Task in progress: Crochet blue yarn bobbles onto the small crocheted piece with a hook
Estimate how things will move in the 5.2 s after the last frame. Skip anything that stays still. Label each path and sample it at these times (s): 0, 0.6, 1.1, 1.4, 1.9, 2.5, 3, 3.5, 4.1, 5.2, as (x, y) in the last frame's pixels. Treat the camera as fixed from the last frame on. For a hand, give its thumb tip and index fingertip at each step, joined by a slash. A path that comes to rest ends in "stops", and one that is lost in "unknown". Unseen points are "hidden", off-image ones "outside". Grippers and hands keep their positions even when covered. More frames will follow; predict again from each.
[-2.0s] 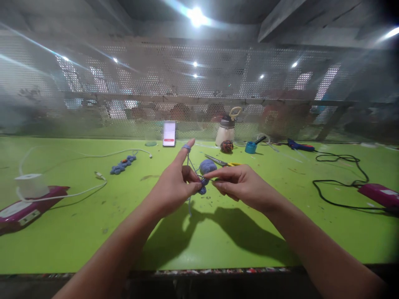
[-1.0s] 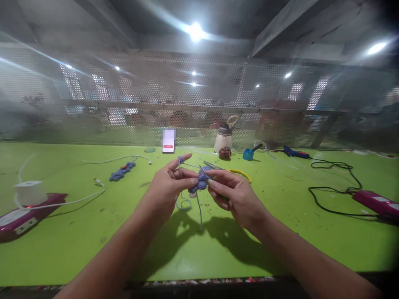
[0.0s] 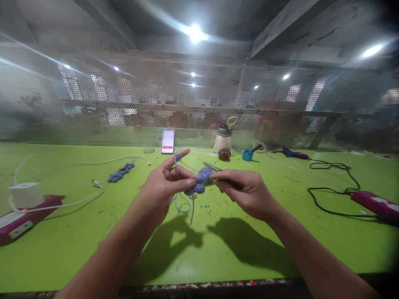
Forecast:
small blue crocheted piece: (196, 185) (196, 185) (197, 186) (197, 187) (204, 189) (205, 187) (203, 192) (203, 190) (206, 190) (203, 195)
green-handled crochet hook: (223, 180) (224, 182) (223, 181) (216, 181) (217, 181) (218, 180) (217, 182) (216, 183) (217, 182) (214, 189)
left hand: (202, 182)/(188, 152) (200, 181)/(190, 154) (203, 182)/(189, 152) (201, 182)/(199, 164) (208, 187)/(203, 165) (206, 187)/(197, 157) (207, 193)/(197, 158) (207, 193)/(196, 159) (212, 191)/(198, 158) (205, 198)/(204, 161)
right hand: (217, 184)/(208, 180) (218, 185)/(209, 183) (218, 185)/(209, 182) (215, 187)/(209, 186) (211, 185)/(202, 167) (215, 184)/(207, 173) (213, 188)/(203, 179) (213, 188)/(202, 179) (214, 186)/(202, 177) (212, 194)/(204, 186)

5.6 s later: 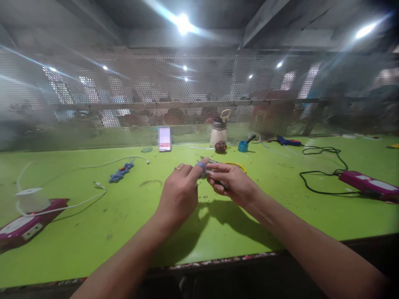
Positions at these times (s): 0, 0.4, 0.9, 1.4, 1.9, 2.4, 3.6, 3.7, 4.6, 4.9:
small blue crocheted piece: (202, 174) (199, 175) (198, 177) (195, 181) (197, 185) (195, 187) (196, 179) (195, 174) (186, 183) (189, 183)
green-handled crochet hook: (219, 183) (216, 182) (211, 171) (209, 175) (211, 176) (215, 180) (214, 179) (207, 178) (201, 178) (208, 181)
left hand: (198, 180)/(209, 160) (199, 176)/(195, 158) (196, 178)/(198, 161) (196, 178)/(199, 164) (196, 185)/(202, 168) (196, 184)/(202, 172) (196, 181)/(202, 181) (195, 178)/(204, 176) (187, 179)/(186, 175) (188, 181)/(186, 176)
right hand: (206, 175)/(200, 167) (205, 173)/(201, 166) (208, 174)/(199, 163) (214, 181)/(200, 175) (214, 181)/(201, 176) (215, 185)/(202, 183) (209, 184)/(196, 182) (203, 182)/(194, 176) (208, 183)/(191, 179) (206, 186)/(192, 180)

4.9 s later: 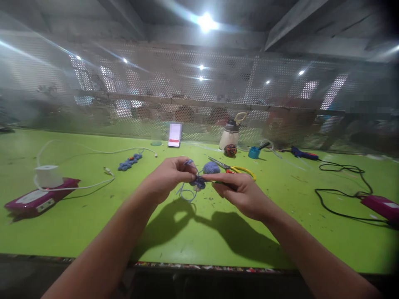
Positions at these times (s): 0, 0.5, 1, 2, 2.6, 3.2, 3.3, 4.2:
small blue crocheted piece: (198, 182) (201, 179) (204, 180) (207, 176) stops
green-handled crochet hook: (218, 183) (217, 178) (217, 179) (225, 190) (221, 175) (234, 176) stops
left hand: (198, 180)/(196, 174) (206, 174)/(206, 155) (209, 181)/(208, 163) (206, 179)/(216, 171) (209, 171)/(208, 156) (210, 174)/(208, 155) (210, 174)/(208, 156) (208, 173)/(206, 158)
right hand: (215, 187)/(201, 179) (215, 184)/(204, 174) (214, 184)/(206, 172) (211, 183)/(206, 176) (216, 177)/(209, 166) (225, 176)/(216, 172) (226, 177)/(217, 173) (229, 178)/(220, 176)

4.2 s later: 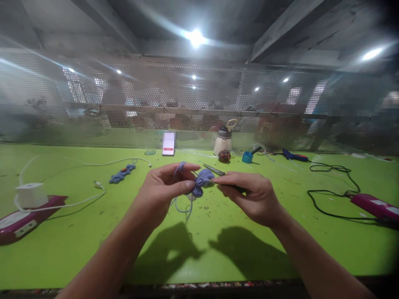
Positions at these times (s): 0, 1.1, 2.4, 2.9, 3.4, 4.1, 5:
small blue crocheted piece: (198, 186) (207, 185) (205, 191) (204, 192) (203, 192) (204, 186) (199, 184)
green-handled crochet hook: (227, 185) (220, 181) (225, 191) (225, 191) (224, 192) (217, 193) (215, 183)
left hand: (200, 183)/(197, 168) (210, 188)/(185, 142) (207, 193)/(185, 153) (206, 195)/(189, 156) (206, 195)/(187, 156) (195, 192)/(208, 156) (200, 184)/(191, 161)
right hand: (221, 187)/(213, 185) (217, 184)/(205, 172) (216, 189)/(205, 180) (216, 191)/(203, 181) (216, 192)/(204, 182) (209, 191)/(202, 183) (212, 188)/(203, 177)

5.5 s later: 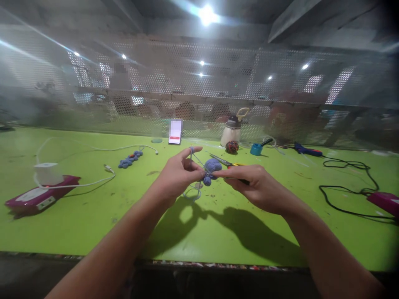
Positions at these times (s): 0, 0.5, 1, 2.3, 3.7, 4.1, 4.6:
green-handled crochet hook: (226, 177) (226, 178) (221, 177) (222, 173) (223, 185) (224, 169) (234, 171)
left hand: (210, 173)/(202, 149) (204, 171)/(208, 142) (212, 168)/(197, 147) (208, 175)/(211, 163) (212, 172)/(204, 140) (214, 168)/(193, 141) (214, 169)/(189, 132)
right hand: (227, 179)/(211, 175) (223, 179)/(207, 174) (214, 175)/(210, 170) (217, 178)/(208, 166) (213, 175)/(208, 166) (219, 174)/(212, 162) (226, 175)/(217, 162)

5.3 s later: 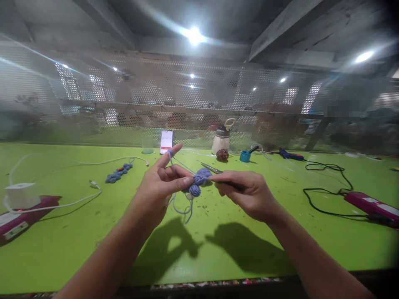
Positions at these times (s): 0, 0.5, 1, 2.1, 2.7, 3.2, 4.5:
green-handled crochet hook: (223, 182) (215, 182) (216, 179) (212, 182) (214, 196) (207, 182) (207, 185)
left hand: (198, 180)/(182, 146) (199, 178)/(194, 157) (204, 184)/(191, 151) (204, 184)/(185, 149) (201, 185)/(198, 158) (195, 187)/(196, 167) (194, 181)/(202, 162)
right hand: (218, 187)/(208, 182) (213, 187)/(207, 181) (211, 185)/(202, 168) (208, 187)/(197, 176) (201, 186)/(196, 174) (206, 189)/(197, 177) (201, 185)/(196, 179)

